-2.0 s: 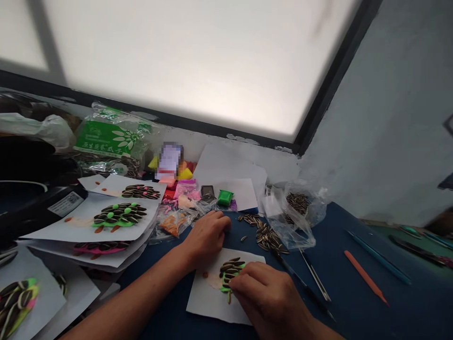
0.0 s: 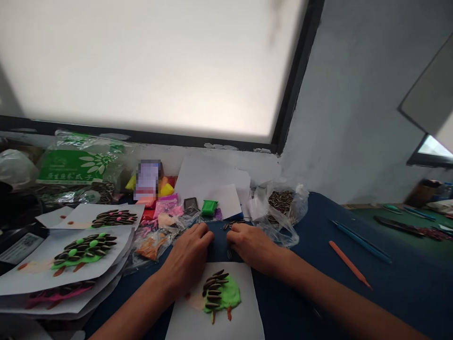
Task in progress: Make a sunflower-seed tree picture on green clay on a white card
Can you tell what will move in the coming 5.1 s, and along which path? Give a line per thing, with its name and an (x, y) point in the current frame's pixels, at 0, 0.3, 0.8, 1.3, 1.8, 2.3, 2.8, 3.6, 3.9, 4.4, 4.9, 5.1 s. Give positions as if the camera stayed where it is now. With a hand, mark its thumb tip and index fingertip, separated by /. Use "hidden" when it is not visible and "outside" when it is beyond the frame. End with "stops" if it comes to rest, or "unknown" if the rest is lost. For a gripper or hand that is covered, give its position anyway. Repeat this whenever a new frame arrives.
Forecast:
striped sunflower seed: hidden hidden (231, 252) (231, 271) (228, 276) (225, 277) (224, 277) (222, 277) (222, 276) hidden hidden hidden
left hand: (199, 243)/(211, 248) (206, 240)/(214, 245) (218, 253)/(221, 258) (219, 268)/(224, 276) (222, 268)/(226, 275) (219, 270)/(226, 276) (217, 270)/(227, 277) (217, 268)/(226, 272) stops
right hand: (232, 241)/(229, 245) (230, 251)/(227, 255) (237, 254)/(234, 257) (239, 270)/(230, 275) (235, 276)/(227, 280) (233, 274)/(225, 281) (231, 274)/(226, 282) (232, 273)/(224, 282) (232, 272)/(223, 277) (236, 280)/(216, 282) (235, 280)/(215, 284) (238, 276)/(216, 278)

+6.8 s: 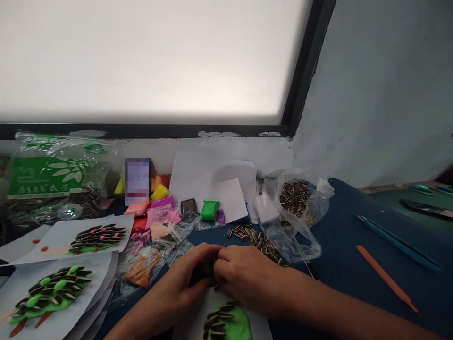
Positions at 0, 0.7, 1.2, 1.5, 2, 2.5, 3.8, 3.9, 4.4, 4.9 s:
striped sunflower seed: (216, 285) (221, 254) (221, 266) (221, 290) (220, 305) hidden (225, 316) stops
left hand: (205, 284)/(224, 256) (214, 272)/(224, 254) (219, 266)/(221, 279) (207, 280)/(217, 280) (202, 291)/(216, 299) (204, 293)/(218, 310) (201, 291)/(216, 298) (200, 289)/(216, 293) (213, 270)/(216, 275) (221, 273)/(213, 289)
right hand: (223, 282)/(221, 285) (226, 256)/(222, 262) (225, 264)/(219, 272) (227, 287)/(218, 297) (226, 301)/(220, 310) (227, 301)/(229, 314) (246, 268)/(230, 274) (249, 252)/(237, 257) (247, 234)/(245, 241) (261, 248)/(256, 253)

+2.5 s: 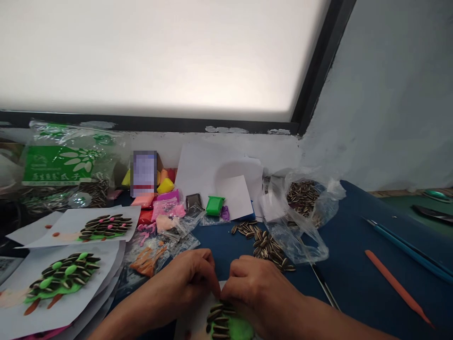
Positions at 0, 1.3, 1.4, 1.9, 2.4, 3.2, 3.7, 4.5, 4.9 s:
left hand: (207, 288)/(221, 306) (204, 286)/(219, 294) (204, 284)/(219, 289) (216, 266)/(219, 271) (224, 269)/(216, 285) (224, 267)/(216, 285) (223, 266)/(216, 282) stops
right hand: (230, 297)/(232, 311) (250, 266)/(234, 271) (253, 250)/(241, 255) (252, 233)/(249, 240) (266, 247)/(260, 252) (260, 241)/(249, 243) (259, 260)/(255, 263) (255, 240)/(250, 242) (259, 248)/(246, 246)

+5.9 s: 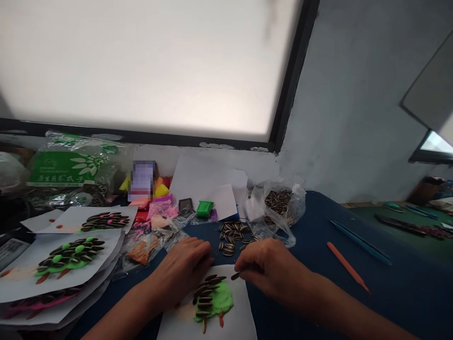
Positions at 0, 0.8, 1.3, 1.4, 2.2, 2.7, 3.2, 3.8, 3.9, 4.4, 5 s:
striped sunflower seed: (236, 276) (224, 281) stops
striped sunflower seed: hidden hidden hidden hidden hidden hidden hidden hidden hidden (240, 243) (232, 262)
right hand: (242, 269)/(234, 276) (232, 277)/(228, 289) (229, 279)/(232, 293) (229, 279)/(234, 293) (230, 285)/(229, 293) (239, 259)/(239, 268) (235, 241)/(228, 244) (244, 228)/(240, 229) (245, 228)/(240, 230) (249, 240)/(243, 244) (246, 237)/(241, 240)

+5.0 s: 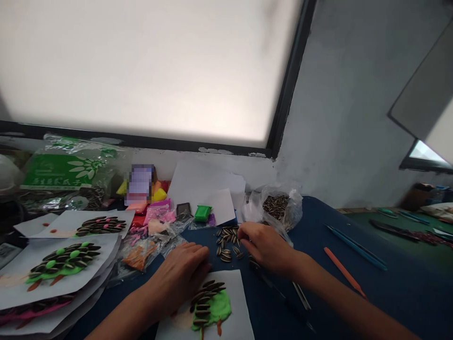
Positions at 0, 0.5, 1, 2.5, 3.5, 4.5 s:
striped sunflower seed: (230, 268) (221, 292) (215, 295) stops
right hand: (244, 242)/(239, 245) (228, 289)/(226, 300) (222, 292)/(220, 304) (230, 266)/(230, 278) (221, 296)/(207, 299) (249, 238)/(243, 242)

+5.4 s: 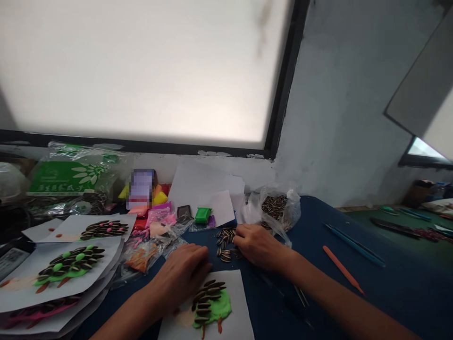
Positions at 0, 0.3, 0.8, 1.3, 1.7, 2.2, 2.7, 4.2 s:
striped sunflower seed: hidden hidden hidden (224, 258) (229, 275) (228, 289) (223, 290) (224, 293)
right hand: (240, 242)/(239, 247) (247, 238)/(244, 243) (245, 266)/(239, 272) (229, 260)/(222, 269) (232, 278)/(230, 284) (234, 281)/(233, 293) (230, 284)/(224, 295) (236, 248)/(232, 250)

